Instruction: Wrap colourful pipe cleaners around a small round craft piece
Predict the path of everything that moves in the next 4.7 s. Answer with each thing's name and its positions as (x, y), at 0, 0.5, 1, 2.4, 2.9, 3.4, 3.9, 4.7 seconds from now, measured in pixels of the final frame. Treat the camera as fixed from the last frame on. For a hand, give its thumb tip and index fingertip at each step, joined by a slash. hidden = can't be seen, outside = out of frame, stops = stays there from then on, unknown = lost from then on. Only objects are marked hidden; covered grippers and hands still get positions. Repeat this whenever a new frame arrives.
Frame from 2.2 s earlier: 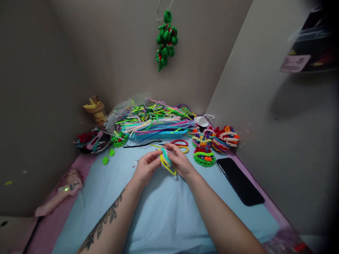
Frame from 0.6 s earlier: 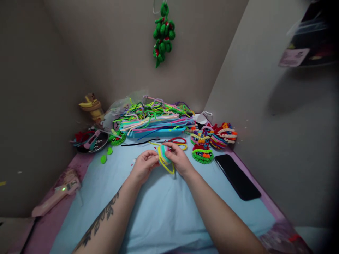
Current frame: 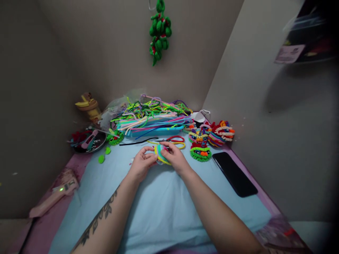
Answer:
round craft piece wrapped in pink, teal and yellow pipe cleaners: (162, 153) (150, 146) (151, 147) (146, 147) (151, 146) (152, 147) stops
left hand: (159, 156)/(153, 151) (147, 148)/(143, 146) (147, 148)/(143, 147) (142, 147)/(139, 143) (145, 147)/(141, 143) (144, 148)/(141, 143) (146, 148)/(143, 144) (152, 150)/(148, 145)
right hand: (160, 150)/(159, 143) (159, 154)/(157, 154) (159, 154)/(158, 157) (164, 153)/(161, 154) (165, 148)/(166, 148) (159, 151)/(160, 152) (162, 151)/(161, 150) (160, 151)/(159, 151)

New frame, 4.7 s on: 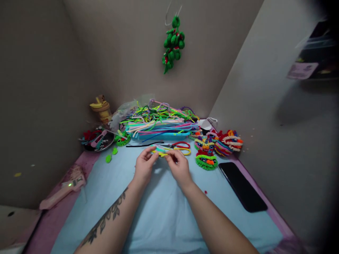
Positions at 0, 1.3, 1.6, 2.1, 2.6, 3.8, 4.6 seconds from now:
round craft piece wrapped in pink, teal and yellow pipe cleaners: (161, 151) (161, 151) (162, 150) (163, 150) (161, 150) (164, 149) (166, 158)
left hand: (159, 154)/(155, 148) (158, 153)/(154, 147) (158, 153)/(154, 148) (159, 154)/(156, 148) (157, 152)/(153, 147) (162, 155)/(157, 148) (164, 162)/(165, 151)
right hand: (167, 155)/(166, 155) (166, 154)/(167, 154) (166, 154)/(167, 154) (167, 155)/(166, 155) (163, 157)/(164, 150) (171, 150)/(168, 152) (171, 157)/(169, 149)

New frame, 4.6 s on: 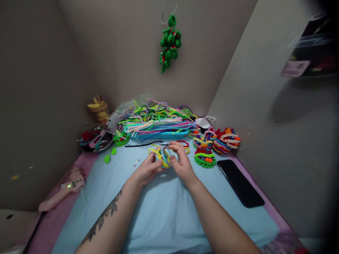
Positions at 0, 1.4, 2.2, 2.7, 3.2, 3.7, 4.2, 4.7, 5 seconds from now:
left hand: (163, 161)/(164, 149) (165, 159)/(158, 145) (169, 169)/(170, 154) (170, 167)/(168, 151) (170, 168)/(169, 149) (166, 162)/(161, 145) (159, 154)/(160, 156) (159, 153)/(157, 155) (159, 153)/(158, 153)
right hand: (170, 156)/(167, 148) (167, 157)/(165, 152) (168, 159)/(169, 159) (171, 154)/(172, 154) (169, 154)/(171, 155) (165, 156)/(167, 158) (162, 159)/(161, 159) (162, 158)/(163, 162) (163, 158)/(163, 162)

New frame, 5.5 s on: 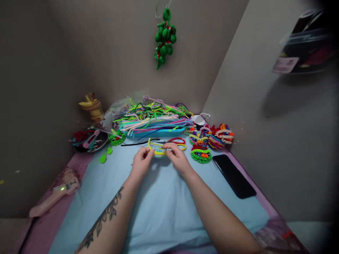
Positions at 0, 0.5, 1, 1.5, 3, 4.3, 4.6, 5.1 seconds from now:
left hand: (154, 150)/(154, 154) (156, 152)/(155, 158) (154, 152)/(155, 147) (155, 153)/(156, 154) (150, 152)/(153, 148) (155, 152)/(156, 150) (155, 150)/(152, 149) (157, 152)/(151, 149)
right hand: (166, 150)/(162, 148) (163, 152)/(163, 154) (162, 153)/(163, 154) (162, 154)/(164, 157) (166, 155)/(167, 155) (165, 153)/(165, 153) (163, 155)/(163, 155) (163, 155)/(162, 153)

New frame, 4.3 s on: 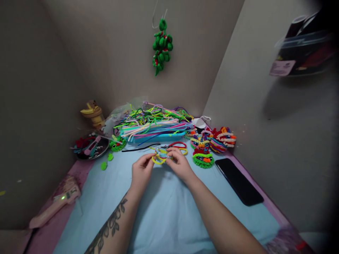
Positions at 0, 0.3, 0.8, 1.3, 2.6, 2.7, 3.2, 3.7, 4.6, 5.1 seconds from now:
left hand: (156, 158)/(157, 156) (155, 156)/(152, 154) (158, 158)/(152, 155) (155, 158)/(154, 157) (158, 163)/(156, 155) (157, 162)/(154, 155) (159, 163)/(157, 154) (157, 160)/(156, 158) (158, 161)/(149, 157) (156, 161)/(154, 152)

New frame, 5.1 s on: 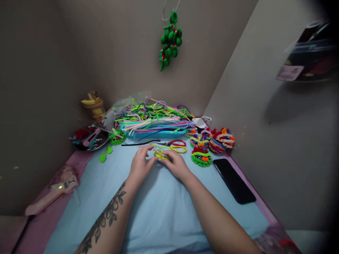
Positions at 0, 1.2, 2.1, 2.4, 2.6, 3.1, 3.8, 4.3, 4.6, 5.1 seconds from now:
round craft piece wrapped in pink, teal and yellow pipe cleaners: (160, 155) (162, 157) (164, 162) (163, 162) (164, 156) (159, 152) (160, 157) stops
left hand: (156, 157)/(154, 148) (155, 156)/(159, 150) (160, 160)/(158, 166) (161, 159)/(157, 165) (158, 155)/(157, 147) (160, 155)/(156, 143) (159, 154)/(160, 151) (160, 156)/(159, 160) (159, 155)/(159, 156) (156, 152)/(155, 155)
right hand: (162, 160)/(160, 155) (164, 162)/(162, 160) (169, 160)/(168, 161) (167, 163)/(166, 162) (170, 157)/(169, 157) (159, 166)/(158, 160) (161, 158)/(162, 162) (160, 160)/(162, 164) (161, 160)/(164, 163) (162, 158)/(165, 163)

